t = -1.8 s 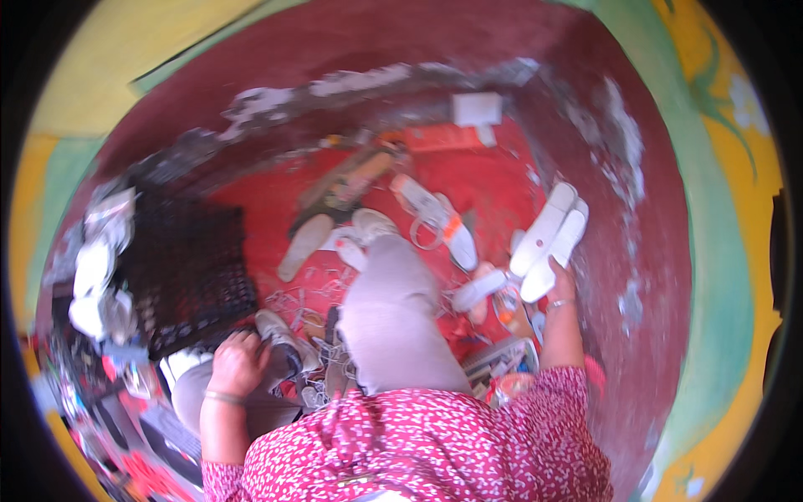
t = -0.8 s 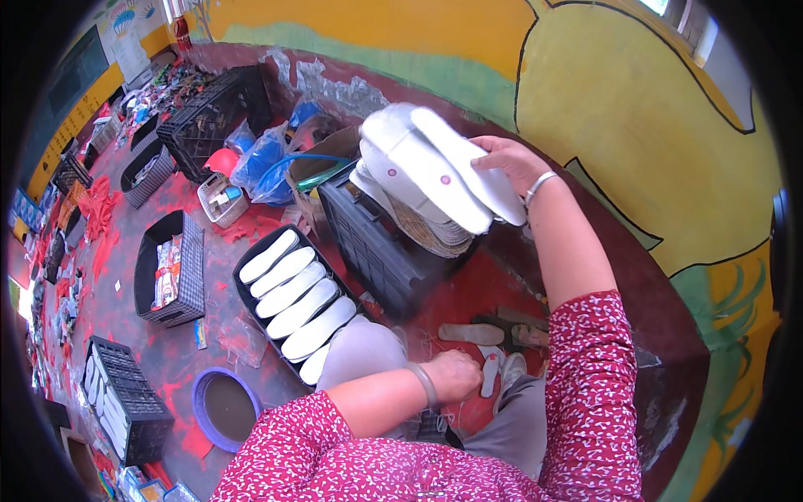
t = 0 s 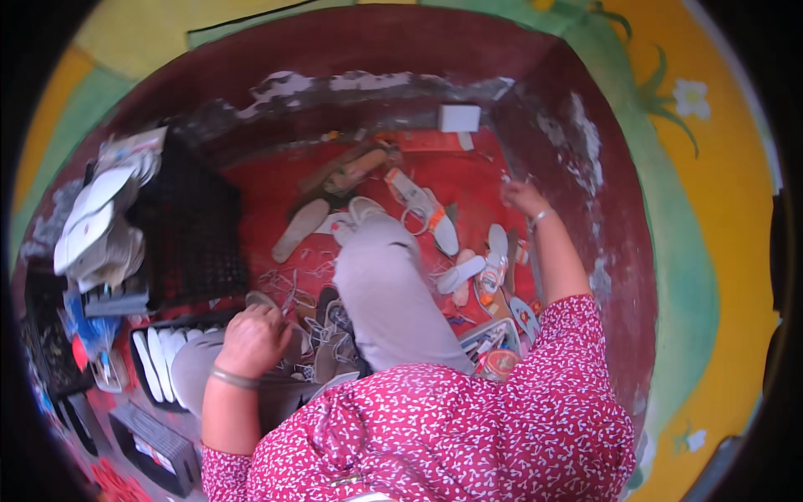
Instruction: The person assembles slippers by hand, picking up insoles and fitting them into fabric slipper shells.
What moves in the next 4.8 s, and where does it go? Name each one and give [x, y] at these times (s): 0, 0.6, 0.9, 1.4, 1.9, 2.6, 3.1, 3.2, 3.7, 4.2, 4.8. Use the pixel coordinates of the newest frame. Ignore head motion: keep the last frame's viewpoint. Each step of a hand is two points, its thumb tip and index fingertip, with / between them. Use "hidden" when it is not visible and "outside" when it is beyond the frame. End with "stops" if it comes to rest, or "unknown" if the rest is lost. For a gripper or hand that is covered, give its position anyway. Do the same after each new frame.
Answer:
packaged insoles with orange band: [492, 276] [492, 276] [492, 272] [486, 279] [442, 268] [442, 268] [442, 268] [442, 268] [442, 268] [442, 268] hidden
white insole: [497, 245] [497, 245] [497, 245] [497, 245] [494, 256] [528, 259] [457, 308] [457, 308] [457, 308] [457, 308] hidden
tan insole: hidden hidden hidden hidden hidden [492, 301] [485, 302] [484, 303] [522, 293] [511, 277] [496, 278]
left hand: [297, 326]/[284, 321] [273, 313]/[260, 312] [272, 310]/[260, 309] [270, 315]/[257, 315] [269, 312]/[257, 310] [266, 315]/[256, 314] [269, 315]/[256, 313] [268, 315]/[256, 313] [268, 317]/[257, 316] [267, 319]/[256, 317] [274, 313]/[263, 315]
right hand: [499, 192]/[496, 191] [485, 291]/[489, 288] [474, 299]/[475, 297] [483, 289]/[483, 290] [483, 282]/[488, 282] [531, 278]/[532, 274] [491, 312]/[492, 306] [491, 313]/[493, 307] [526, 297]/[528, 296] [515, 285]/[515, 282] [409, 212]/[420, 198]

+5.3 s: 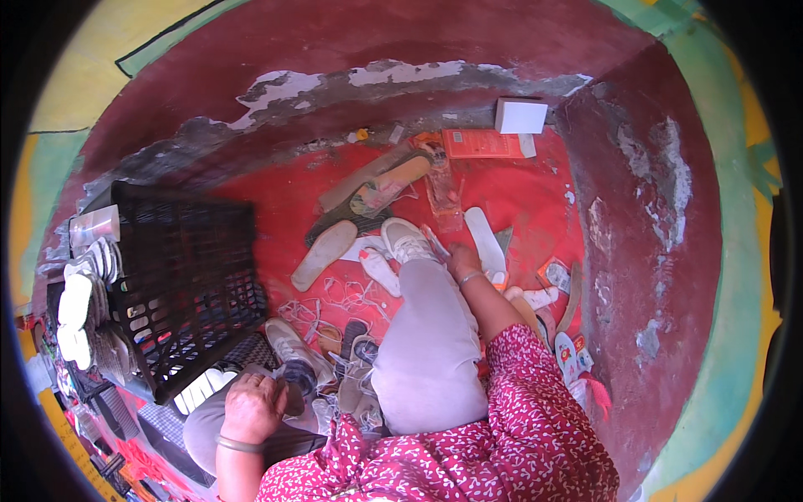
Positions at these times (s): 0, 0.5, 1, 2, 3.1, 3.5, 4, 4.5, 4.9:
insole packet with orange ends: [438, 245] [460, 268] [460, 268] [460, 268] hidden hidden hidden hidden hidden
long white insole: [486, 243] [473, 239] [496, 229] [433, 211] [402, 197] [414, 212] [442, 241] [326, 444] [156, 394]
floral tan insole: [390, 184] [390, 184] [390, 184] [386, 186] [513, 234] stops
dark green insoles with white backs: [345, 217] [345, 217] [345, 217] [345, 217] [334, 224] [343, 236] [347, 186] [239, 480] [54, 397]
left hand: [284, 393]/[272, 388] [285, 389]/[272, 390] [284, 395]/[272, 396] [283, 402]/[271, 401] [290, 403]/[277, 404] [285, 404]/[275, 403] [307, 413]/[289, 413] [282, 395]/[279, 381] [306, 400]/[308, 386]
right hand: [450, 257]/[451, 252] [485, 245]/[491, 236] [508, 217]/[509, 213] [403, 205]/[386, 183] [361, 212]/[353, 203] [374, 225]/[375, 221] [381, 209]/[375, 209] [273, 368]/[237, 376] [77, 350]/[77, 336]

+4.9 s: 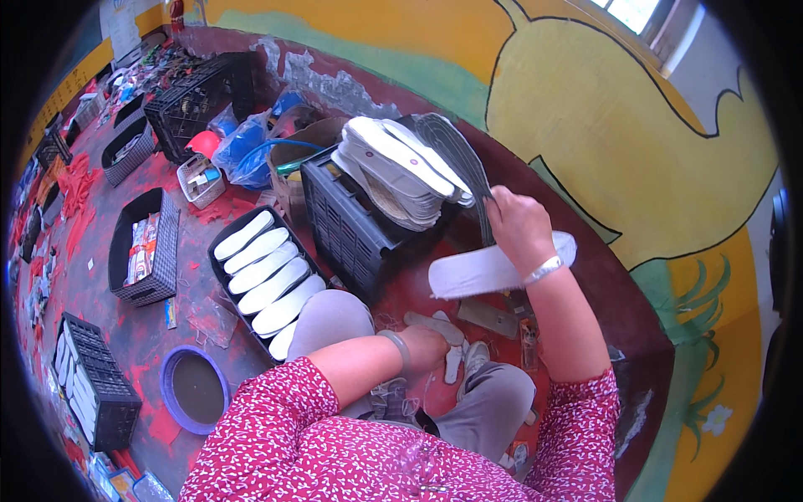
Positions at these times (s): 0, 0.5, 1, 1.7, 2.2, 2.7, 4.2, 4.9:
long white insole: [496, 267] [455, 197] hidden hidden hidden hidden hidden hidden
dark green insoles with white backs: [458, 157] [414, 134] hidden hidden hidden hidden hidden hidden
beige insole: [434, 328] [434, 328] [434, 328] [431, 325] [427, 351] stops
white insole with grey-green back: [450, 337] [450, 337] [450, 337] [450, 337] [442, 358] [452, 348] [522, 365] [519, 371]
red and yellow insole packet with brown back: [488, 318] [488, 318] [488, 318] [488, 318] [488, 318] [488, 318] [507, 312] [473, 283]
left hand: [436, 359]/[436, 356] [434, 355]/[434, 354] [417, 394]/[415, 393] [411, 376]/[410, 373] [407, 380]/[408, 373] [411, 377]/[408, 370] [464, 314]/[469, 281] [472, 324]/[479, 316]
right hand: [491, 201]/[498, 203] [421, 131]/[447, 141] [470, 111]/[471, 109] [440, 350]/[451, 333] [437, 358]/[440, 355] [457, 340]/[457, 340] [542, 313]/[525, 311] [503, 341]/[492, 327]

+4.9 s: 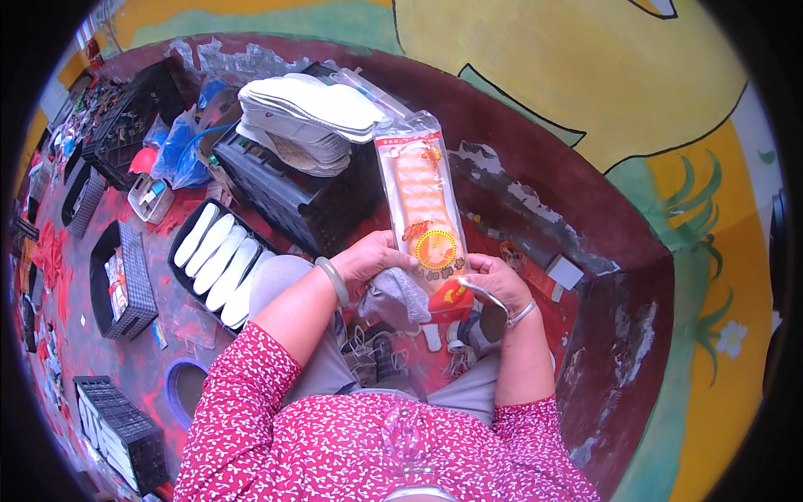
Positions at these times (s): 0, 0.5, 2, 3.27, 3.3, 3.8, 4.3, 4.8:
white insole: hidden hidden hidden [498, 412] [498, 412] [498, 412] [498, 412] [532, 454]
white insole with grey-green back: [487, 307] [485, 298] [545, 457] [479, 400] [478, 399] [471, 396] [490, 395] [541, 421]
red and yellow insole packet with brown back: [424, 216] [456, 205] [557, 438] outside stops
grey cloth rag: [394, 299] [395, 308] [385, 331] [348, 298] [347, 298] [352, 300] [362, 301] [373, 302]
left hand: [417, 263]/[428, 252] [431, 275]/[436, 273] [405, 296]/[415, 292] [371, 269]/[369, 268] [371, 269]/[368, 267] [372, 274]/[369, 271] [368, 272]/[365, 270] [404, 273]/[402, 274]
right hand: [460, 276]/[447, 262] [469, 256]/[459, 251] [564, 444]/[558, 447] [465, 411]/[472, 412] [465, 408]/[472, 410] [462, 409]/[463, 406] [483, 409]/[489, 406] [525, 434]/[529, 432]

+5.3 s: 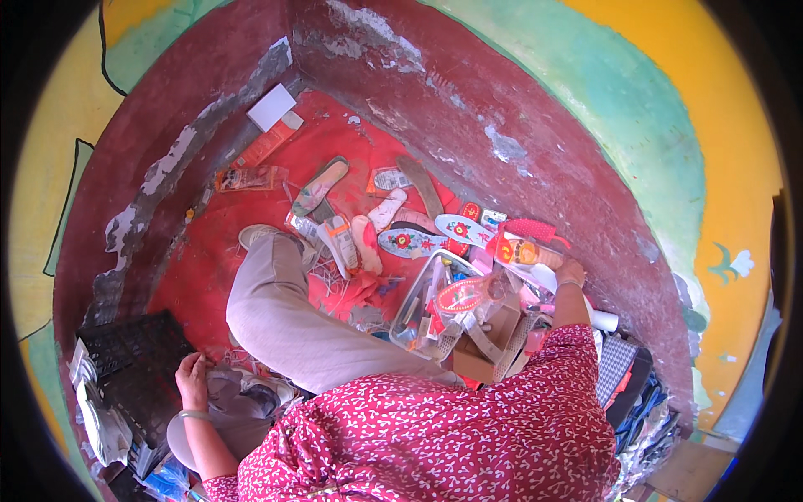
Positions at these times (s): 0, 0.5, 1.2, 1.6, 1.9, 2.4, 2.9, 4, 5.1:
white insole with grey-green back: [552, 281] [538, 271] [519, 258] [522, 252] [351, 340] [141, 380] [162, 343] [177, 386] [176, 393]
red polka-dot fabric shell: [534, 232] [530, 231] [514, 243] [476, 207] [241, 270] [128, 356] [140, 331] [166, 357] [151, 343]
grey cloth rag: [226, 389] [218, 407] [220, 404] [211, 374] [224, 381] [150, 411] [154, 391] [188, 395] [165, 414]
left hand: [201, 356]/[202, 353] [187, 379]/[189, 377] [189, 376]/[191, 375] [182, 347]/[181, 340] [198, 349]/[196, 305] [147, 378]/[124, 359] [159, 366]/[140, 350] [170, 376]/[163, 353] [122, 383]/[142, 378]
right hand: [564, 264]/[565, 258] [517, 233]/[523, 215] [524, 258]/[531, 257] [513, 212]/[507, 213] [302, 275]/[300, 276] [127, 346]/[130, 338] [136, 309]/[134, 302] [160, 345]/[154, 339] [164, 378]/[141, 330]

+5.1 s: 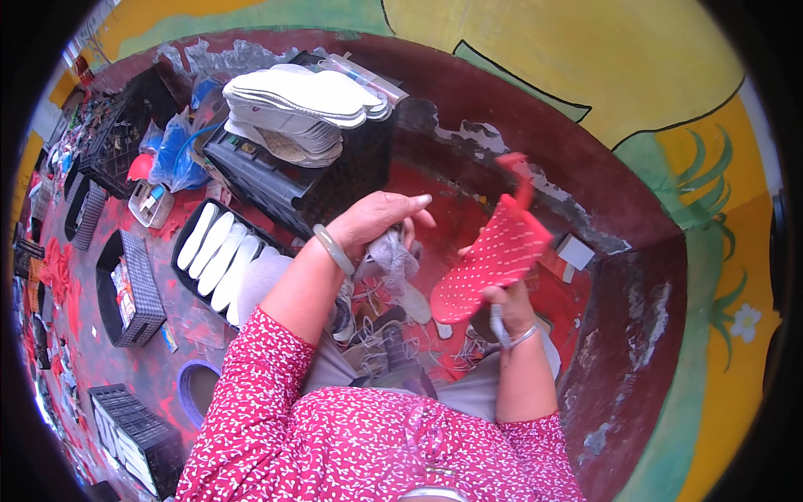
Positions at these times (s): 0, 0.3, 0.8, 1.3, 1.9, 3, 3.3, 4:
white insole with grey-green back: [499, 326] [538, 326] [566, 362] [488, 436] [463, 454] stops
red polka-dot fabric shell: [492, 260] [527, 264] [489, 200] [518, 259] [514, 310] [500, 342] [503, 355] [490, 374]
grey cloth rag: [389, 257] [412, 292] [404, 274] [414, 314] [415, 344] [407, 337] [410, 345] [394, 369]
left hand: [425, 199]/[430, 228] [455, 260]/[457, 269] [441, 250]/[451, 225] [456, 300]/[474, 268] [454, 335]/[474, 306] [457, 313]/[464, 310] [453, 338]/[472, 322] [427, 350]/[447, 348]
right hand: [479, 289]/[484, 234] [555, 291]/[523, 222] [577, 303]/[567, 299] [477, 400]/[480, 401] [577, 328]/[593, 317] [564, 418]/[542, 356] [533, 380]/[519, 357] [561, 375]/[531, 358]

